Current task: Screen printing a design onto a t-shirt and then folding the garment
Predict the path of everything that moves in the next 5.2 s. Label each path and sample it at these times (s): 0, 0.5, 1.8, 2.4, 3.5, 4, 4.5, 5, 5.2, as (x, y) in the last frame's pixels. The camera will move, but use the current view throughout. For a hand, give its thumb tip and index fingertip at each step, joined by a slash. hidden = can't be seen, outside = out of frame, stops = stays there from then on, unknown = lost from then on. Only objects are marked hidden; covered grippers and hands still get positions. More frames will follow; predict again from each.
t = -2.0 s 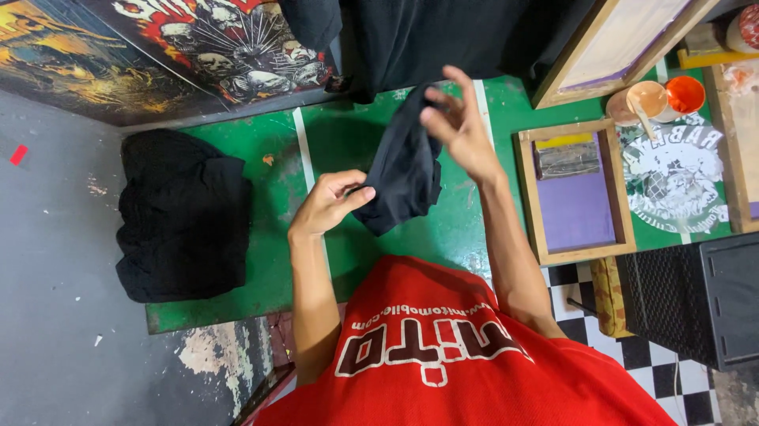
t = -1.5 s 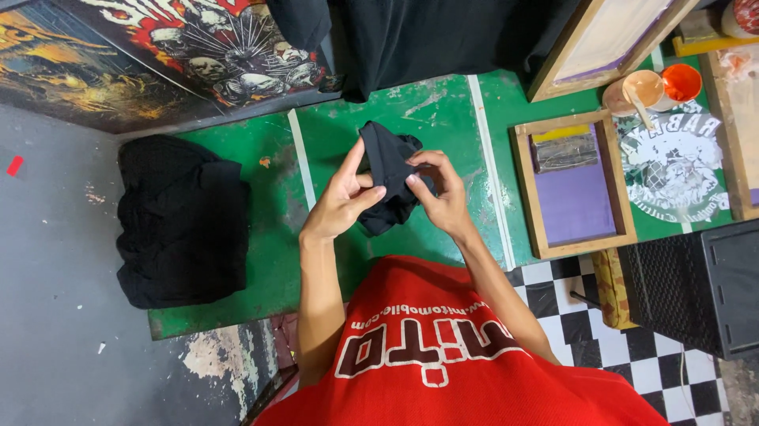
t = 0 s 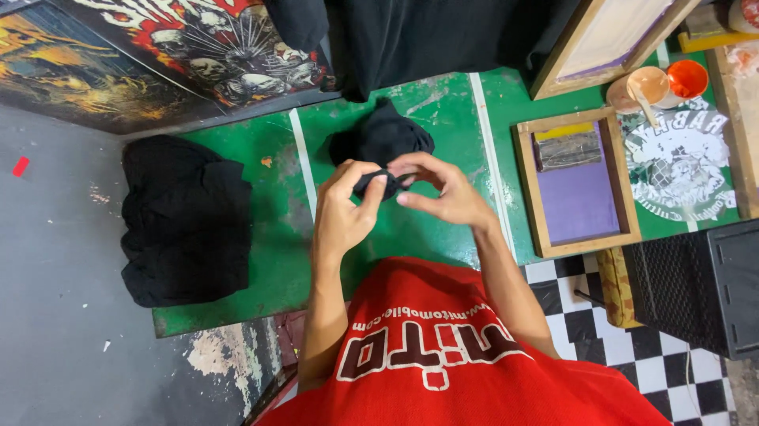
black t-shirt: (382, 149) (387, 149) (389, 161) (390, 164) (409, 185) (406, 184) (396, 181) stops
left hand: (382, 176)/(385, 173) (390, 174)/(397, 181) (387, 181)/(391, 174) (392, 197)/(399, 199) (388, 195)/(386, 186) (395, 188)/(398, 188) (381, 184)/(369, 188) (376, 180)/(388, 177) (396, 200)/(402, 195)
right hand: (397, 200)/(391, 162) (397, 183)/(395, 176) (413, 185)/(408, 185) (405, 201)/(405, 200) (427, 183)/(428, 190) (419, 183)/(417, 186) (432, 158)/(426, 151) (430, 195)/(425, 174) (440, 203)/(443, 198)

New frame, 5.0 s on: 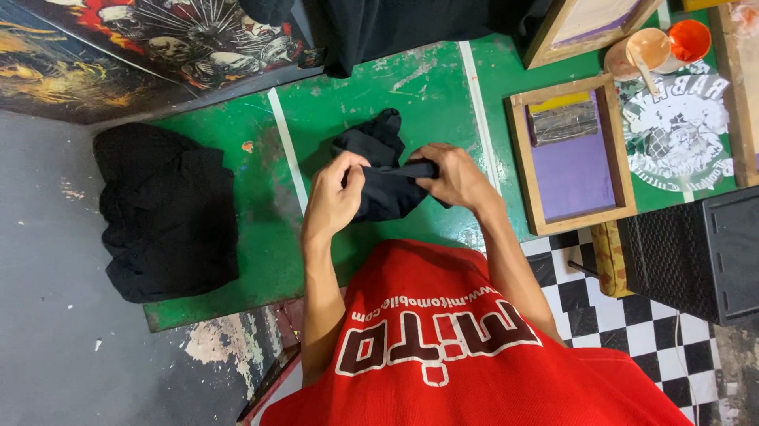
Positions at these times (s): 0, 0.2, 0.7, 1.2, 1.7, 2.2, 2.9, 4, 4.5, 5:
left hand: (357, 170)/(370, 166) (380, 189)/(386, 183) (354, 146)/(362, 144) (398, 172)/(375, 146) (361, 171)/(352, 168) (358, 190)/(336, 152) (369, 178)/(364, 163) (368, 190)/(366, 170) (357, 174)/(357, 163) (361, 166)/(362, 152)
right hand: (415, 181)/(409, 160) (427, 188)/(430, 182) (478, 152)/(401, 157) (389, 178)/(407, 145) (414, 167)/(422, 131) (434, 193)/(431, 137) (378, 194)/(397, 120) (433, 180)/(423, 161) (406, 188)/(401, 165) (390, 194)/(396, 197)

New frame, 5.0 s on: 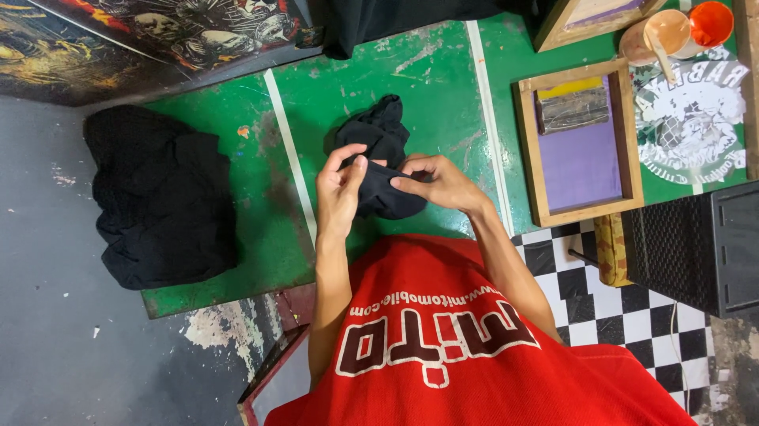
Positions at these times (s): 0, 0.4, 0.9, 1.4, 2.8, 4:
left hand: (364, 158)/(366, 143) (349, 163)/(355, 151) (348, 182)/(360, 173) (363, 165)/(363, 149) (369, 167)/(370, 150) (383, 189)/(390, 185)
right hand: (394, 187)/(401, 190) (419, 189)/(416, 190) (429, 163)/(428, 154) (451, 140)/(406, 148) (370, 196)/(379, 169) (460, 116)/(421, 117)

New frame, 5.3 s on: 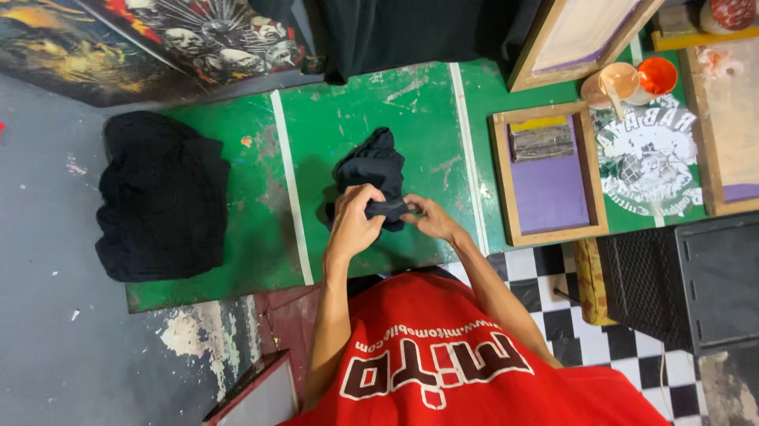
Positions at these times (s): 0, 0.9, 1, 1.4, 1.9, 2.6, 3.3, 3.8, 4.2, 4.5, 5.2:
black t-shirt: (375, 180) (382, 264) (383, 282) (402, 399) (401, 342) (395, 174) (387, 160) (378, 159) (384, 157) (387, 155) (370, 153)
left hand: (381, 213)/(381, 205) (330, 271)/(318, 275) (324, 290)/(312, 302) (309, 384)/(290, 416) (298, 310)/(293, 307) (355, 179)/(342, 160) (280, 147)/(280, 144) (324, 155)/(306, 149) (340, 149)/(335, 152) (310, 160)/(295, 154) (334, 116)/(317, 103)
right hand: (401, 219)/(398, 209) (439, 255)/(434, 244) (444, 274)/(437, 263) (469, 347)/(472, 340) (489, 294)/(494, 279) (396, 181)/(403, 155) (356, 150)/(354, 128) (331, 110)/(335, 102) (327, 99)/(328, 96) (359, 114)/(364, 102) (380, 108)/(391, 86)

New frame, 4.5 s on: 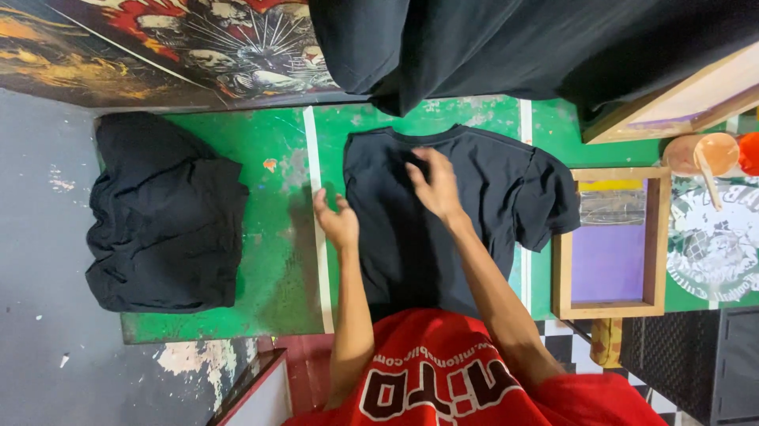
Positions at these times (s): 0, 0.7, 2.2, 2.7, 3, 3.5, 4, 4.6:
black t-shirt: (436, 219) (415, 210) (432, 224) (436, 206) (443, 198) (464, 206) (458, 213) (470, 214)
left hand: (337, 196)/(321, 188) (372, 153)/(353, 134) (469, 235)/(468, 232) (512, 186)/(511, 182) (533, 150)/(523, 155) (504, 138)/(510, 136) (507, 133)/(502, 132) (538, 137)/(544, 120)
right hand: (408, 166)/(415, 151) (430, 154)/(445, 125) (483, 286)/(494, 281) (501, 258)/(512, 256) (507, 256)/(503, 260) (508, 275)/(514, 275) (503, 288)/(504, 291) (510, 292)/(524, 287)

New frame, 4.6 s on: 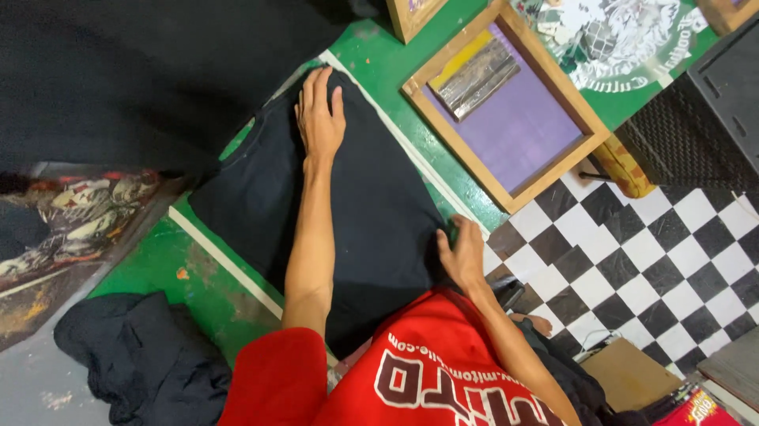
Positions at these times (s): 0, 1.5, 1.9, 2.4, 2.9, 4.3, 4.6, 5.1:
black t-shirt: (326, 207) (317, 207) (319, 207) (310, 233) (327, 209) (332, 233) (334, 235) (331, 241)
left hand: (338, 89)/(331, 69) (326, 96)/(326, 87) (314, 90)/(313, 94) (259, 99)/(262, 95) (329, 118)/(317, 97) (361, 263)/(341, 247) (364, 265)/(343, 249) (440, 224)/(425, 228)
right hand: (440, 233)/(453, 218) (420, 219)/(430, 212) (424, 220)/(429, 224) (421, 246)/(417, 247) (450, 243)/(453, 255) (462, 252)/(460, 257) (455, 270)/(468, 260) (455, 255)/(447, 254)

